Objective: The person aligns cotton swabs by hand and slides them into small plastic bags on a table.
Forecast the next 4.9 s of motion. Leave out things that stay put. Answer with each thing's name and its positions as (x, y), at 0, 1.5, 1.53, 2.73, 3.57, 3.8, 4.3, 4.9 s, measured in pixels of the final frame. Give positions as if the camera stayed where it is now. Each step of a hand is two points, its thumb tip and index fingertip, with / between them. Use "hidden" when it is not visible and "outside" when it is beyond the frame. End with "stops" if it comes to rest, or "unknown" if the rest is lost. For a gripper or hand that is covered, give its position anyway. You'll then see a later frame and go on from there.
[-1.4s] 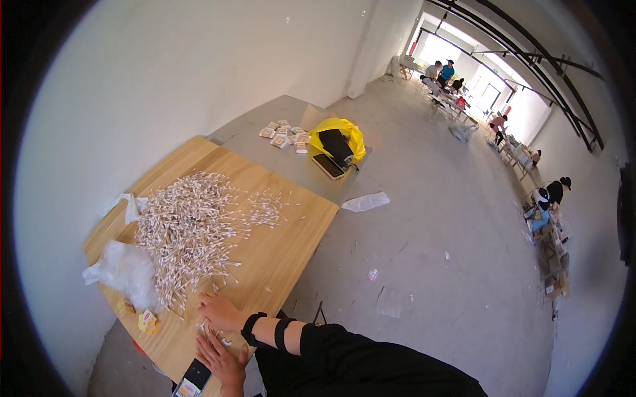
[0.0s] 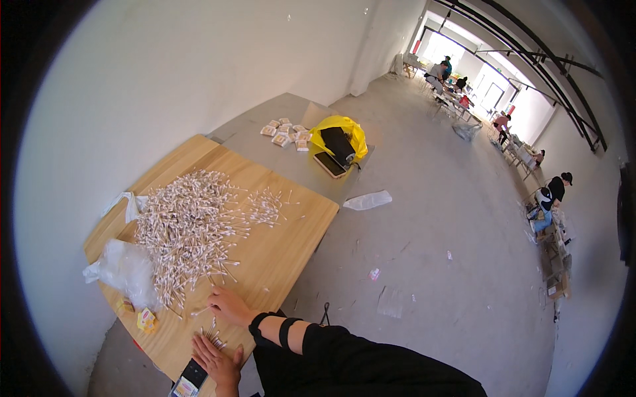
small bunch of cotton swabs: (213, 339) (224, 334) (224, 334) (211, 328) stops
left hand: (240, 350)/(200, 337) (255, 344)/(215, 325) (256, 345)/(216, 326) (246, 335)/(202, 322) (250, 340)/(210, 323) (251, 339)/(206, 323) (248, 342)/(203, 323) (228, 340)/(197, 332)
right hand: (210, 308)/(211, 307) (222, 306)/(220, 303) (222, 306)/(220, 304) (226, 295)/(220, 291) (210, 310)/(206, 305) (215, 305)/(210, 305) (208, 314)/(202, 307) (226, 293)/(216, 290)

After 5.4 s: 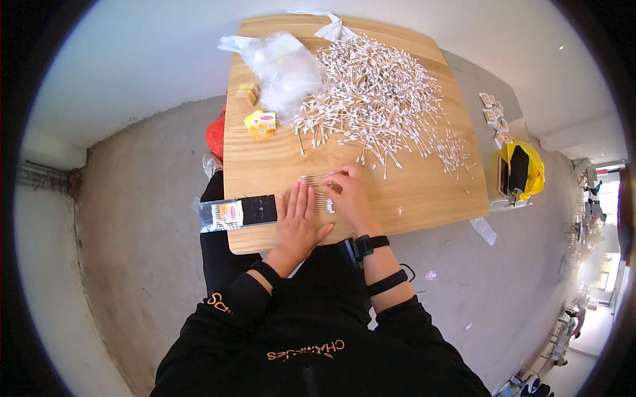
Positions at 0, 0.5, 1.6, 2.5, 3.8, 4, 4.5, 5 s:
right hand: (327, 188)/(327, 181) (328, 185)/(329, 181) (351, 176)/(339, 163) (362, 192)/(354, 177) (333, 179)/(328, 168) (332, 171)/(338, 161) (321, 172)/(321, 165) (322, 180)/(323, 177)

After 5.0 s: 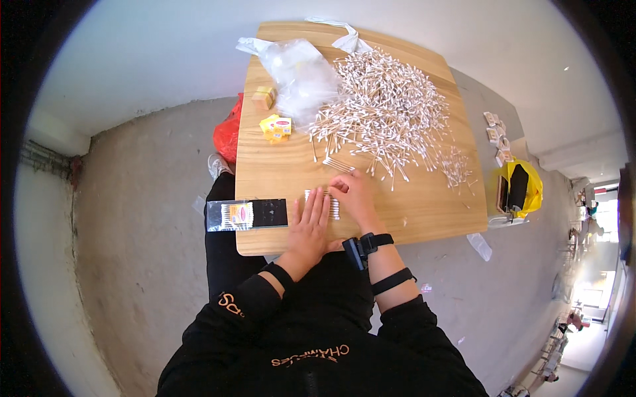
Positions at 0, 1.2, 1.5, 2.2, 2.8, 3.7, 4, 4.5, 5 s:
small clear plastic bag with label: (230, 215) (230, 215) (230, 215) (230, 215) (230, 215) (244, 213) (245, 215) (241, 213) (238, 214)
small bunch of cotton swabs: (323, 203) (321, 207) (320, 209) (289, 209) (285, 211) (277, 211) (271, 212) hidden hidden
left hand: (342, 244)/(327, 197) (338, 243)/(313, 193) (332, 244)/(313, 198) (305, 241)/(278, 199) unknown
right hand: (333, 188)/(334, 185) (359, 186)/(351, 183) (334, 194)/(334, 180) (309, 187)/(307, 174) (304, 190)/(305, 169) (292, 188)/(289, 172) (286, 189)/(284, 172) (263, 190)/(263, 173) (256, 198)/(262, 183)

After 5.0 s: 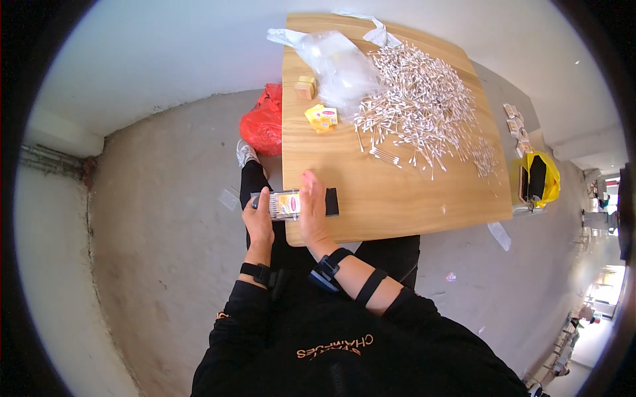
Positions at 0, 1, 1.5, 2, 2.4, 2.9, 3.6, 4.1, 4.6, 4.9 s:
small bunch of cotton swabs: hidden hidden (359, 189) (366, 186) (365, 190) (365, 192) (371, 189) (362, 193) (361, 192) (373, 191)
left hand: (265, 188)/(271, 194) (370, 200)/(367, 166) (372, 213)/(367, 180) (377, 210)/(368, 178) (377, 212)/(371, 180) (379, 214)/(372, 181) (380, 214)/(376, 183) (376, 220)/(376, 189) stops
right hand: (305, 187)/(308, 172) (367, 176)/(367, 173) (372, 140)/(374, 136) (381, 182)/(380, 178) (378, 169)/(376, 160) (364, 162)/(368, 157) (407, 171)/(410, 168) (367, 157)/(378, 148) (364, 146)/(378, 138) (386, 154)/(386, 151)

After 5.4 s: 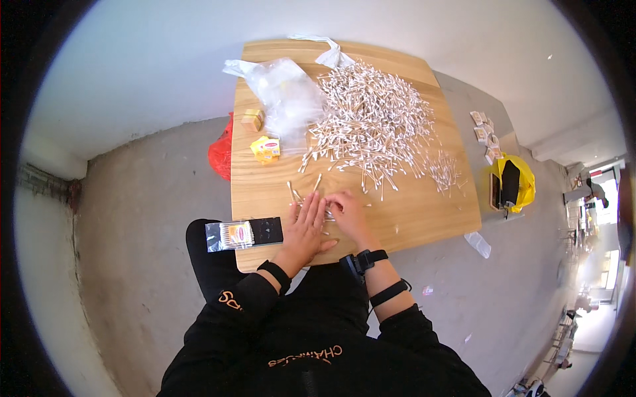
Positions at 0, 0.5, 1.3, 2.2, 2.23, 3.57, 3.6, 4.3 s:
left hand: (335, 242)/(324, 200) (336, 242)/(324, 203) (333, 240)/(327, 206) (335, 247)/(324, 198) (333, 249)/(323, 200) (322, 252)/(314, 204) stops
right hand: (330, 206)/(326, 203) (336, 186)/(339, 183) (312, 162)/(316, 165) (365, 206)/(367, 204) (363, 203)/(364, 202) (351, 214)/(353, 212) stops

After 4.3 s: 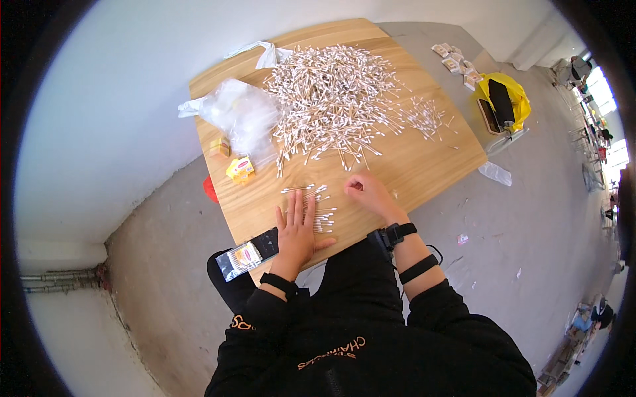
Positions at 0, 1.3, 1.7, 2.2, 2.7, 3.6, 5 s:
left hand: (333, 242)/(310, 196) (339, 240)/(307, 188) (325, 244)/(283, 198) (322, 240)/(291, 201) (324, 214)/(286, 188) (334, 239)/(293, 196) (332, 223)/(283, 188)
right hand: (347, 193)/(347, 191) (346, 182)/(338, 183) (342, 187)/(340, 177) (351, 179)/(346, 167) (329, 163)/(326, 154) (336, 176)/(328, 166) (296, 161)/(299, 147)

